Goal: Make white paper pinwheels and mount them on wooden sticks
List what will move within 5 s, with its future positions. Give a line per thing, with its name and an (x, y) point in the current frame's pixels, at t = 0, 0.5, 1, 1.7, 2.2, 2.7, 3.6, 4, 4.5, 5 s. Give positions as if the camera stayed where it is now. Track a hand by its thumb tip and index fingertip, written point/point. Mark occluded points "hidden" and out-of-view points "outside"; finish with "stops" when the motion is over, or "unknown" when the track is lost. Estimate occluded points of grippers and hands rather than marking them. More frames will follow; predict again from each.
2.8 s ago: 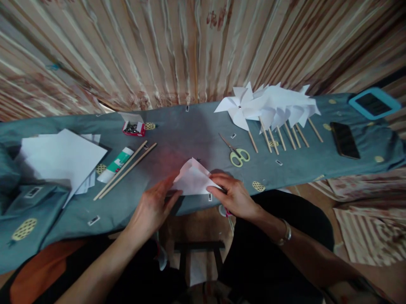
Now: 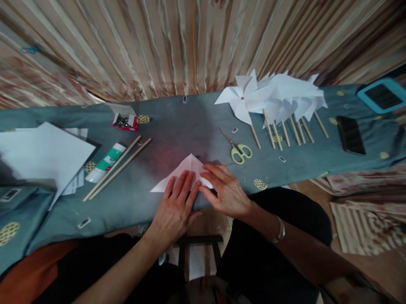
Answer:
white square paper sheet: (190, 173) (189, 173) (191, 177) (191, 178) (187, 169) (190, 169) (193, 170) (193, 159) (192, 156) (188, 167)
left hand: (202, 212)/(201, 182) (198, 207)/(200, 181) (168, 218)/(162, 190) (163, 219)/(156, 194) (163, 201)/(143, 176) (161, 185)/(148, 160) (165, 165)/(164, 161) (163, 165)/(167, 161) (156, 168)/(162, 158) (167, 165)/(167, 158)
right hand: (201, 185)/(198, 176) (203, 186)/(199, 175) (216, 186)/(208, 174) (227, 176)/(221, 164) (201, 168)/(200, 166) (210, 182)/(202, 184) (214, 173)/(208, 169) (217, 168)/(209, 166) (219, 164)/(210, 163) (241, 153)/(234, 142)

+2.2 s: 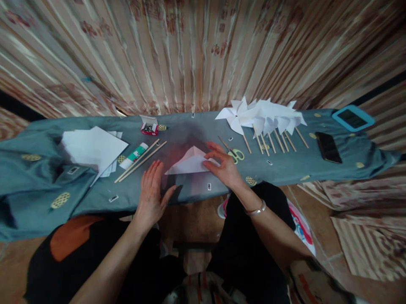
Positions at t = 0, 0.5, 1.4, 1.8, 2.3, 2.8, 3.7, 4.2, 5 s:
white square paper sheet: (193, 163) (195, 162) (198, 165) (198, 156) (197, 154) (194, 163) (155, 119) (174, 131) (178, 134)
green-handled scissors: (232, 152) (232, 152) (232, 152) (232, 152) (232, 152) (231, 151) (214, 164) (205, 172) (205, 172)
left hand: (174, 185)/(164, 162) (174, 171)/(166, 154) (177, 159)/(175, 158) (176, 158)/(178, 158) (171, 160)/(175, 155) (179, 159)/(178, 155) (149, 135)/(145, 133) (158, 140)/(154, 135) (162, 142)/(159, 137)
right hand: (203, 163)/(203, 161) (210, 174)/(204, 174) (214, 169)/(209, 165) (216, 165)/(210, 163) (218, 162)/(211, 161) (235, 154)/(229, 147) (218, 168)/(209, 162) (208, 181)/(195, 172) (205, 182)/(195, 172)

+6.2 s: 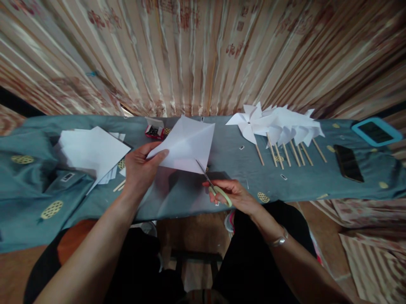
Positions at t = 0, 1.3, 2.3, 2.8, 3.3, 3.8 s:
white square paper sheet: (187, 144) (191, 148) (192, 150) (194, 152) stops
left hand: (169, 150)/(165, 143) (174, 155)/(171, 149) (176, 156)/(174, 150) (178, 158)/(175, 150) (181, 160)/(178, 154) (181, 161)/(178, 154)
right hand: (212, 199)/(202, 186) (210, 194)/(203, 185) (209, 193)/(204, 186) (210, 194)/(205, 189) (210, 193)/(209, 191) (210, 192)/(209, 192)

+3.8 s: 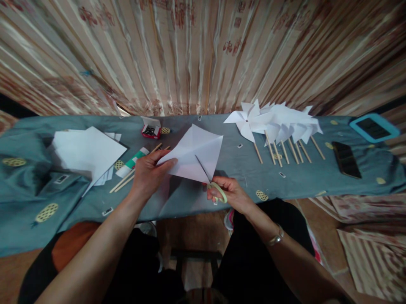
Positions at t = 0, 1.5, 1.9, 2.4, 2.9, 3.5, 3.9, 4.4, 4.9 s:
white square paper sheet: (193, 152) (201, 177) (202, 180) (198, 164) (173, 144) (171, 139) stops
green-handled scissors: (211, 182) (243, 169) (232, 172) (225, 169) (212, 188) (194, 201) stops
left hand: (177, 161)/(175, 154) (185, 175)/(184, 162) (188, 170)/(182, 154) (208, 181)/(201, 171) (181, 159)/(172, 151) (178, 156)/(167, 147) (180, 158)/(169, 148) (180, 159)/(170, 148) (179, 158)/(171, 153)
right hand: (207, 192)/(207, 192) (230, 178)/(235, 157) (224, 178)/(225, 165) (213, 174)/(218, 161) (199, 199)/(198, 186) (186, 215)/(184, 205) (186, 213)/(185, 205) (187, 210)/(185, 204) (184, 210)/(185, 204)

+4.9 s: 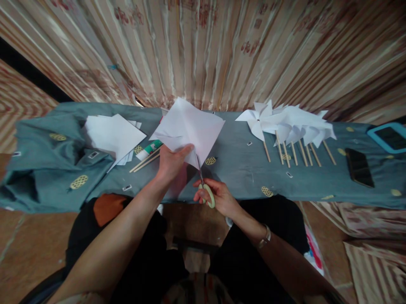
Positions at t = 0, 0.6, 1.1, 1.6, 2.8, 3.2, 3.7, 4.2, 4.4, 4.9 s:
white square paper sheet: (188, 129) (188, 129) (191, 133) (194, 135) (195, 137) (196, 136) (197, 138) (199, 140) stops
left hand: (193, 146)/(186, 142) (193, 145)/(186, 142) (192, 146)/(185, 143) (195, 150)/(189, 143) (198, 153)/(191, 146) (198, 152)/(191, 146) (200, 155)/(193, 148) (203, 155)/(195, 148) (202, 154)/(195, 149) (205, 157)/(197, 151)

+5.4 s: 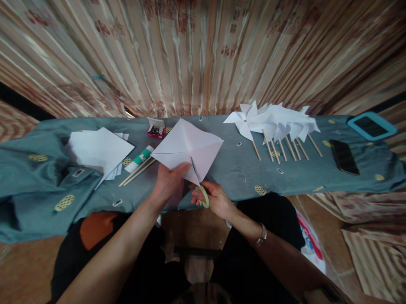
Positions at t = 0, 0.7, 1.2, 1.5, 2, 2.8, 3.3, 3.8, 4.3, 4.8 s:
white square paper sheet: (187, 148) (187, 148) (186, 148) (175, 142) (180, 146) (202, 147) (185, 152) (173, 141) (177, 142) (178, 143)
green-handled scissors: (200, 185) (200, 185) (199, 185) (198, 189) (238, 161) (231, 158) (217, 169) (207, 186) stops
left hand: (193, 164)/(186, 158) (194, 164)/(187, 159) (193, 163)/(186, 157) (181, 156)/(172, 145) (181, 157)/(175, 154) (187, 157)/(191, 158) (171, 154)/(175, 150) (159, 144)/(164, 141) (163, 148)/(168, 144) (165, 147)/(170, 145)
right hand: (189, 192)/(189, 191) (190, 191)/(191, 193) (189, 192)/(189, 192) (191, 199)/(192, 199) (236, 161)/(226, 162) (219, 159)/(221, 156) (205, 171)/(208, 168) (201, 195)/(198, 194) stops

